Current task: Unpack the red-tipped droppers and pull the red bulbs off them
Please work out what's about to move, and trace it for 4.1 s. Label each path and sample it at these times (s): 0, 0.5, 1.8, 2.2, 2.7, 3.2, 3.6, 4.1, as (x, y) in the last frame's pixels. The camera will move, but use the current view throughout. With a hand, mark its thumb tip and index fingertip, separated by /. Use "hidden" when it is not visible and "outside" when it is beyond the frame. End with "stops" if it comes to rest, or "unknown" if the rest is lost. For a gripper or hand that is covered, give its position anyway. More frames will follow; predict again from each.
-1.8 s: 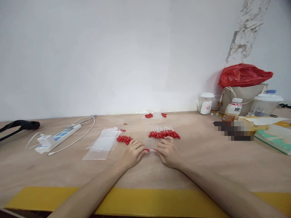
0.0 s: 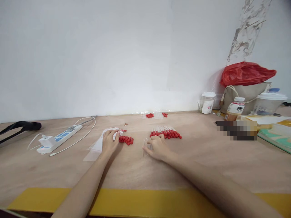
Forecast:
red rubber dropper bulb: hidden (151, 135) (149, 149) (150, 152) (124, 132) (117, 133) hidden hidden
clear glass dropper tube: hidden hidden (156, 150) (156, 153) (159, 144) (148, 142) (142, 148) hidden
left hand: (119, 132)/(120, 131) (150, 134)/(147, 136) (148, 152)/(149, 147) (147, 151)/(148, 154) (121, 136)/(124, 133) (121, 135)/(120, 133) (130, 142)/(131, 134) (133, 162)/(131, 148)
right hand: (144, 147)/(150, 148) (170, 137)/(172, 143) (158, 150)/(155, 150) (158, 153)/(158, 156) (165, 145)/(163, 147) (150, 141)/(149, 143) (142, 148)/(145, 149) (163, 140)/(165, 141)

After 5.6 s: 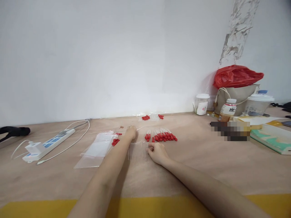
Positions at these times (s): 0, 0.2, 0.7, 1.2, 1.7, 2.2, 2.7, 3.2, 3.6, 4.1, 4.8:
red rubber dropper bulb: hidden (134, 126) (142, 150) (146, 156) (146, 157) (115, 134) (115, 140) hidden hidden hidden hidden
clear glass dropper tube: (141, 128) (139, 123) (148, 149) (152, 156) (151, 157) (154, 142) (150, 151) (149, 150) hidden hidden hidden
red rubber dropper bulb: hidden hidden hidden hidden hidden hidden hidden hidden (147, 139) (138, 141) (146, 153)
clear glass dropper tube: hidden hidden hidden hidden hidden hidden hidden hidden hidden (146, 136) (152, 154)
left hand: (139, 126)/(138, 123) (133, 128)/(135, 127) (140, 153)/(145, 150) (143, 157)/(145, 158) (139, 157)/(145, 158) (114, 136)/(117, 132) (119, 139)/(120, 139) (133, 141)/(133, 142) (150, 138)/(146, 137) (137, 143)/(137, 142) (146, 155)/(145, 155)
right hand: (149, 149)/(150, 152) (150, 148)/(150, 150) (151, 152)/(148, 146) (154, 156)/(152, 157) (154, 156)/(153, 157) (158, 143)/(154, 143) (150, 152)/(152, 153) (145, 158)/(149, 152) (156, 150)/(156, 146) (158, 146)/(156, 136) (154, 154)/(151, 154)

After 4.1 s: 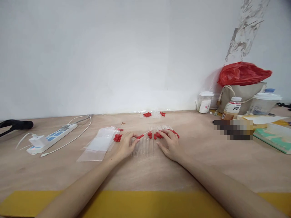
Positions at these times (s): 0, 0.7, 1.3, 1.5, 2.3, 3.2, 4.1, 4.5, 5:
red rubber dropper bulb: (140, 137) (147, 149) (136, 149) (127, 136) (119, 138) hidden hidden hidden hidden
clear glass dropper tube: (147, 133) (153, 150) (159, 148) (158, 143) (152, 147) hidden hidden hidden hidden
red rubber dropper bulb: hidden hidden hidden hidden hidden (150, 136) (146, 146) (147, 150) (122, 132)
clear glass dropper tube: hidden hidden hidden hidden hidden hidden (153, 146) (154, 150) (158, 142)
left hand: (138, 139)/(138, 138) (147, 150)/(147, 151) (136, 150)/(139, 152) (125, 137)/(129, 134) (121, 138)/(123, 137) (151, 132)/(147, 135) (145, 149)/(146, 145) (144, 149)/(141, 151) (121, 135)/(124, 130)
right hand: (159, 143)/(158, 133) (155, 150)/(153, 150) (162, 148)/(160, 151) (164, 142)/(161, 144) (153, 150)/(152, 146) (156, 152)/(156, 143) (157, 147)/(154, 146) (161, 148)/(159, 151) (163, 143)/(159, 143)

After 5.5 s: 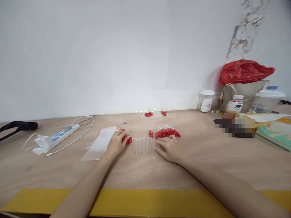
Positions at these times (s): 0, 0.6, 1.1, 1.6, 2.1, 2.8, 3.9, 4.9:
red rubber dropper bulb: hidden (150, 134) (143, 128) (150, 146) (151, 147) (120, 128) (118, 134) hidden
clear glass dropper tube: hidden hidden (148, 124) (156, 146) (156, 147) (163, 138) (157, 145) hidden
left hand: (128, 135)/(129, 136) (150, 131)/(145, 135) (142, 130)/(141, 130) (147, 147)/(147, 148) (150, 147)/(148, 149) (119, 131)/(121, 128) (124, 136)/(124, 131) (146, 135)/(145, 136)
right hand: (156, 148)/(156, 145) (154, 153)/(155, 146) (162, 143)/(160, 136) (159, 145)/(156, 144) (162, 146)/(159, 148) (169, 138)/(167, 140) (154, 153)/(156, 144) (163, 142)/(163, 130)

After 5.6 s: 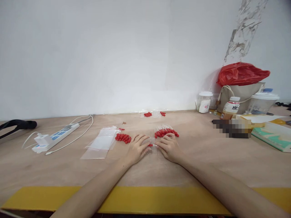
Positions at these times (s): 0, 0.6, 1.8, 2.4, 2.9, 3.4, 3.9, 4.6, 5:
red rubber dropper bulb: (150, 145) (151, 148) (116, 142) (117, 141) hidden hidden hidden hidden hidden
red rubber dropper bulb: hidden hidden hidden hidden (155, 136) (149, 130) (146, 147) (141, 147) (119, 142)
clear glass dropper tube: hidden hidden hidden hidden hidden (151, 124) (153, 147) (157, 147) (165, 133)
left hand: (150, 148)/(152, 143) (148, 147)/(149, 149) (116, 143)/(113, 142) (109, 136)/(108, 135) (156, 135)/(151, 138) (149, 132)/(147, 136) (143, 148)/(144, 147) (140, 149)/(142, 151) (121, 142)/(122, 142)
right hand: (158, 146)/(155, 145) (160, 147)/(159, 151) (164, 143)/(162, 143) (160, 141)/(158, 141) (168, 140)/(166, 142) (165, 139)/(163, 139) (158, 147)/(153, 145) (164, 146)/(162, 150) (170, 135)/(169, 138)

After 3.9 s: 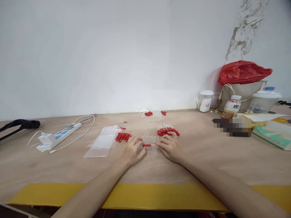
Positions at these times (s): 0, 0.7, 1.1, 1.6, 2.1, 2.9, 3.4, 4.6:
red rubber dropper bulb: (147, 145) (142, 146) (120, 141) (118, 142) (118, 146) hidden hidden hidden
clear glass dropper tube: (154, 145) (158, 146) (166, 132) (162, 141) (160, 141) hidden hidden hidden
red rubber dropper bulb: hidden hidden hidden hidden hidden (157, 131) (147, 142) (151, 150)
clear glass dropper tube: hidden hidden hidden hidden hidden hidden (156, 139) (156, 150)
left hand: (144, 147)/(145, 145) (141, 147)/(143, 150) (123, 141)/(123, 141) (118, 143)/(114, 142) (143, 142)/(141, 140) (158, 131)/(156, 132) (144, 144)/(145, 142) (148, 149)/(149, 152)
right hand: (159, 146)/(154, 144) (164, 145)/(163, 148) (171, 134)/(170, 137) (167, 141)/(167, 142) (162, 139)/(161, 142) (166, 138)/(164, 138) (160, 142)/(158, 132) (160, 149)/(157, 151)

